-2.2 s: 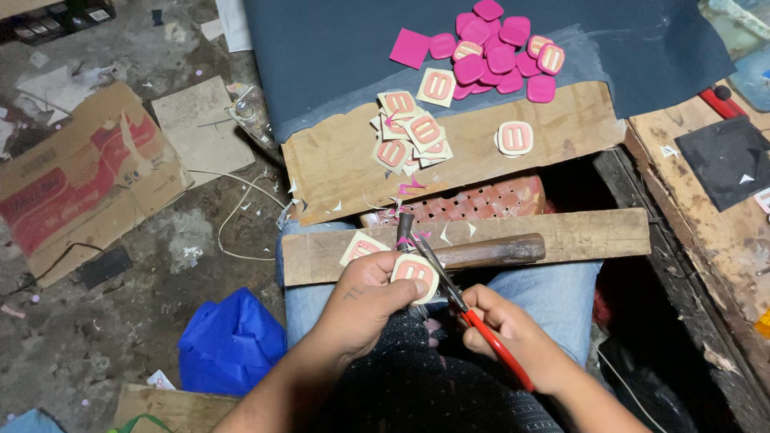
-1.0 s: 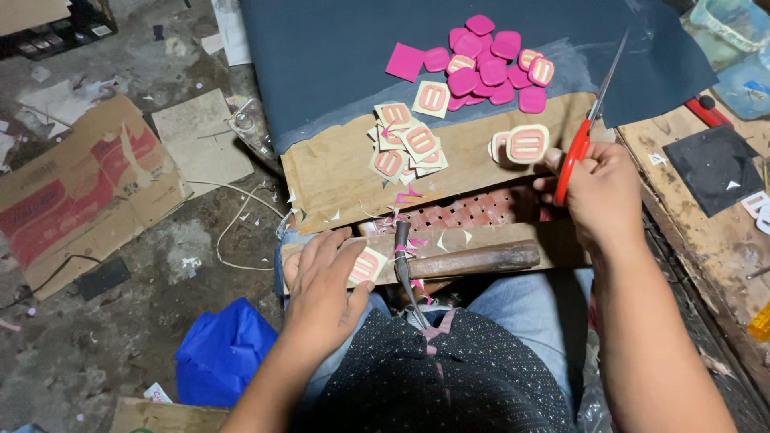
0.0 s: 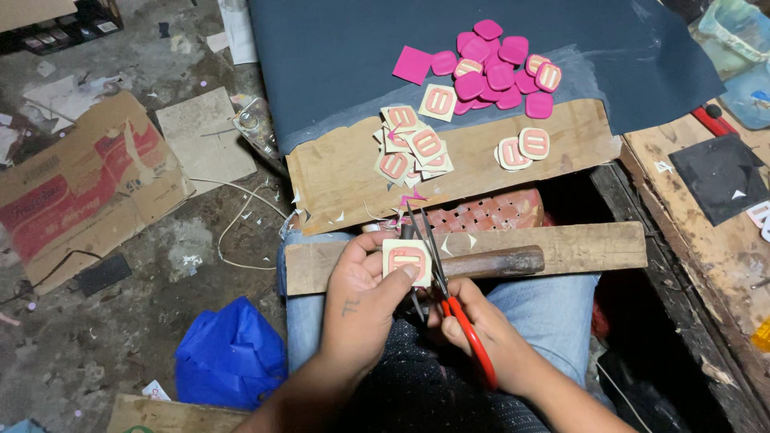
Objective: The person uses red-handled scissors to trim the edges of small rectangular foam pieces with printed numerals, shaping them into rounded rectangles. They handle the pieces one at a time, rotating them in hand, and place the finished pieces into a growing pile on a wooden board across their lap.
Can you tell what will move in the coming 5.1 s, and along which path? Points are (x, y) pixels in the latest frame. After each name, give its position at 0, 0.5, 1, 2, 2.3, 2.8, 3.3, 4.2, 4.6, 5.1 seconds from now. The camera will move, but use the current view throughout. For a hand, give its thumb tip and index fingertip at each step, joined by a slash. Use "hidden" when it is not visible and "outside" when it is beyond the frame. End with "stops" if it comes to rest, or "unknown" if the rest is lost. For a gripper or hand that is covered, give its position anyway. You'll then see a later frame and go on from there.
red-handled scissors: (449, 301) (457, 308) (465, 320) (462, 321) (459, 319) (466, 322) (472, 326) (467, 324) (463, 319) (470, 328)
cream foam piece with pink print: (407, 262) (402, 264) (398, 272) (407, 271) (409, 276) (406, 280) (402, 284) (408, 276) (421, 286) (411, 288)
left hand: (410, 268)/(396, 237) (403, 270)/(390, 235) (395, 280)/(394, 250) (399, 271)/(397, 248) (416, 274)/(426, 271) (417, 282)/(428, 279) (413, 292)/(426, 285) (411, 280)/(419, 270) (423, 291)/(434, 282) (415, 294)/(431, 287)
right hand: (443, 323)/(437, 303) (451, 328)/(441, 308) (462, 346)/(465, 332) (457, 345)/(460, 329) (452, 345)/(453, 326) (461, 345)/(463, 331) (470, 353)/(472, 340) (462, 349)/(461, 334) (459, 345)/(449, 316) (469, 355)/(466, 337)

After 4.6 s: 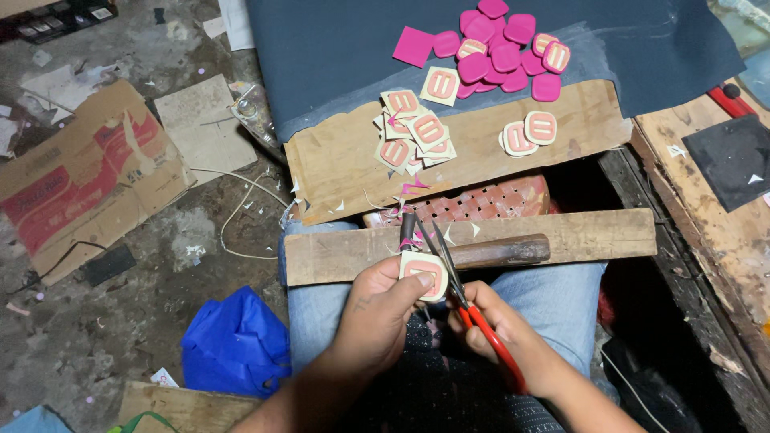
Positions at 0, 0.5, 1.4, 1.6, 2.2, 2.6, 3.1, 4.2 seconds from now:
red-handled scissors: (467, 308) (473, 317) (464, 309) (466, 313) (476, 316) (481, 325) (478, 324) (490, 328)
cream foam piece with pink print: (423, 275) (413, 277) (419, 269) (413, 271) (413, 280) (409, 288) (413, 296) (408, 307)
left hand: (426, 280)/(437, 271) (417, 283)/(433, 277) (426, 275)/(434, 262) (421, 276)/(433, 265) (418, 291)/(434, 282) (415, 299)/(431, 292) (419, 312)/(431, 309) (407, 325)/(425, 321)
right hand: (462, 334)/(452, 305) (472, 343)/(469, 326) (460, 335)/(455, 311) (464, 337)/(458, 318) (475, 343)/(472, 327) (484, 345)/(482, 339) (482, 354)/(471, 336) (499, 343)/(495, 342)

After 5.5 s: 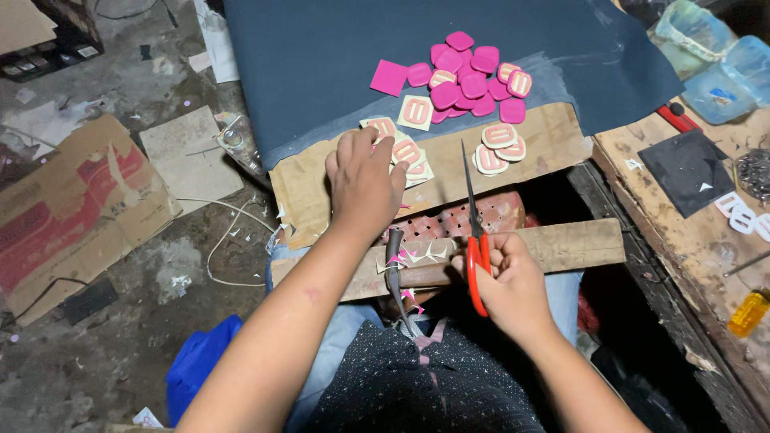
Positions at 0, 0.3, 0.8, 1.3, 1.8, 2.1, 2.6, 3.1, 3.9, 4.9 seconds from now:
red-handled scissors: (478, 237) (472, 242) (470, 240) (452, 293) (451, 295) (456, 303) (466, 321) (456, 320) stops
cream foam piece with pink print: (408, 154) (408, 159) (371, 153) (413, 248) (415, 260) (411, 262) (405, 275) (409, 285) (405, 284) (401, 287)
left hand: (402, 171)/(391, 145) (407, 174)/(404, 140) (380, 151)/(380, 143) (410, 245)/(428, 241) (411, 255)/(425, 255) (407, 257)/(423, 255) (407, 271)/(423, 272) (414, 284)/(419, 272) (408, 287)/(418, 278) (409, 291)/(413, 279)
right hand: (461, 264)/(477, 247) (456, 267)/(472, 250) (456, 266)/(470, 248) (448, 313)/(442, 296) (444, 319)/(438, 299) (452, 323)/(441, 307) (462, 345)/(463, 331) (451, 345)/(445, 324) (459, 349)/(453, 332) (453, 350)/(454, 333)

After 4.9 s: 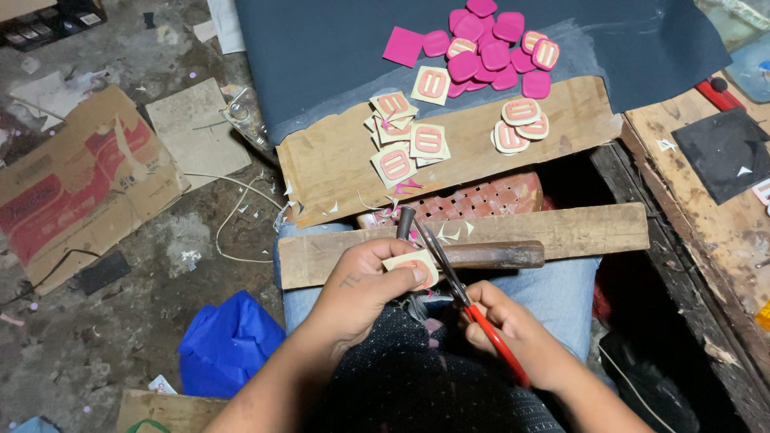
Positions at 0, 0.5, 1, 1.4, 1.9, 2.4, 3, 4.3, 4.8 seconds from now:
red-handled scissors: (469, 307) (465, 310) (467, 309) (464, 298) (469, 309) (465, 307) (469, 311) (486, 311) (547, 144)
cream foam piece with pink print: (411, 269) (414, 275) (407, 258) (421, 259) (411, 263) (417, 272) (414, 268) (416, 287) (501, 182)
left hand: (419, 273)/(423, 261) (423, 275)/(432, 268) (414, 260)/(426, 256) (423, 261)/(435, 259) (417, 262)/(429, 259) (425, 275)/(433, 260) (420, 269)/(432, 260) (425, 298)/(432, 289) (453, 263)/(457, 241)
right hand: (461, 333)/(463, 316) (460, 334)/(458, 316) (460, 333)/(462, 317) (458, 321)/(450, 296) (466, 335)/(461, 315) (459, 334)/(455, 310) (464, 335)/(460, 317) (492, 337)/(490, 324) (513, 180)/(536, 164)

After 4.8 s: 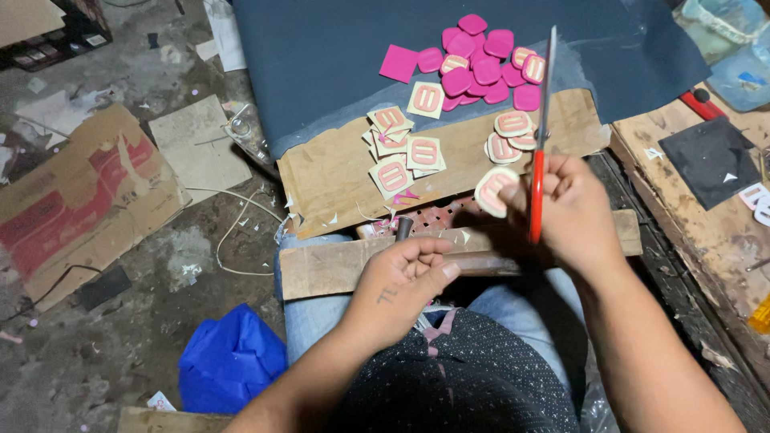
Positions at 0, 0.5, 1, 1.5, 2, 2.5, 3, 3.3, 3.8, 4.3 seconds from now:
red-handled scissors: (539, 154) (473, 222) (463, 265) (453, 287) (462, 293) (468, 305) (465, 302) (471, 311) (475, 316) (464, 309)
cream foam piece with pink print: (496, 191) (508, 134) stops
cream foam piece with pink print: (391, 177) (391, 175) (376, 197) (408, 249) (412, 253) (406, 258) (422, 266) (412, 267) (411, 265) (416, 269)
left hand: (451, 271)/(454, 250) (393, 188)/(372, 162) (384, 203)/(385, 191) (416, 251)/(417, 231) (418, 256)/(415, 232) (413, 263)/(412, 244) (425, 269)/(439, 262) (418, 273)/(434, 266) (413, 270)/(427, 262) (425, 271)/(433, 260)
right hand: (507, 189)/(529, 174) (459, 253)/(471, 236) (455, 288)/(456, 275) (446, 307)/(440, 289) (456, 312)/(447, 301) (462, 328)/(461, 314) (462, 324)/(449, 304) (464, 335)/(464, 320) (471, 343)/(475, 328) (458, 335)/(452, 310)

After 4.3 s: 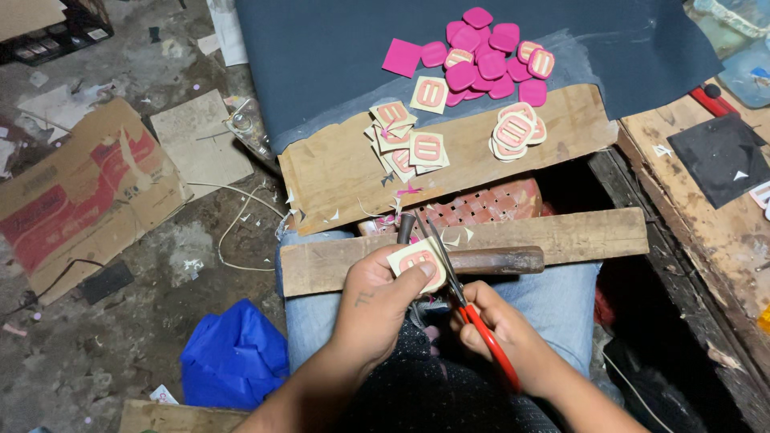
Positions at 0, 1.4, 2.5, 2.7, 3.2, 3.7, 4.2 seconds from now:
red-handled scissors: (466, 307) (475, 319) (471, 312) (476, 317) (487, 327) (485, 292) (578, 104)
cream foam piece with pink print: (417, 267) (408, 271) (415, 277) (411, 278) (406, 286) (442, 312) (518, 119)
left hand: (427, 269)/(435, 258) (415, 280)/(431, 271) (422, 281)/(436, 273) (415, 284)/(431, 275) (410, 292)/(425, 294) (448, 325)/(452, 297) (420, 259)/(416, 247)
right hand: (460, 333)/(454, 308) (471, 347)/(473, 331) (467, 337)/(465, 321) (473, 344)/(473, 328) (491, 343)/(494, 341) (462, 326)/(471, 292) (540, 118)/(556, 123)

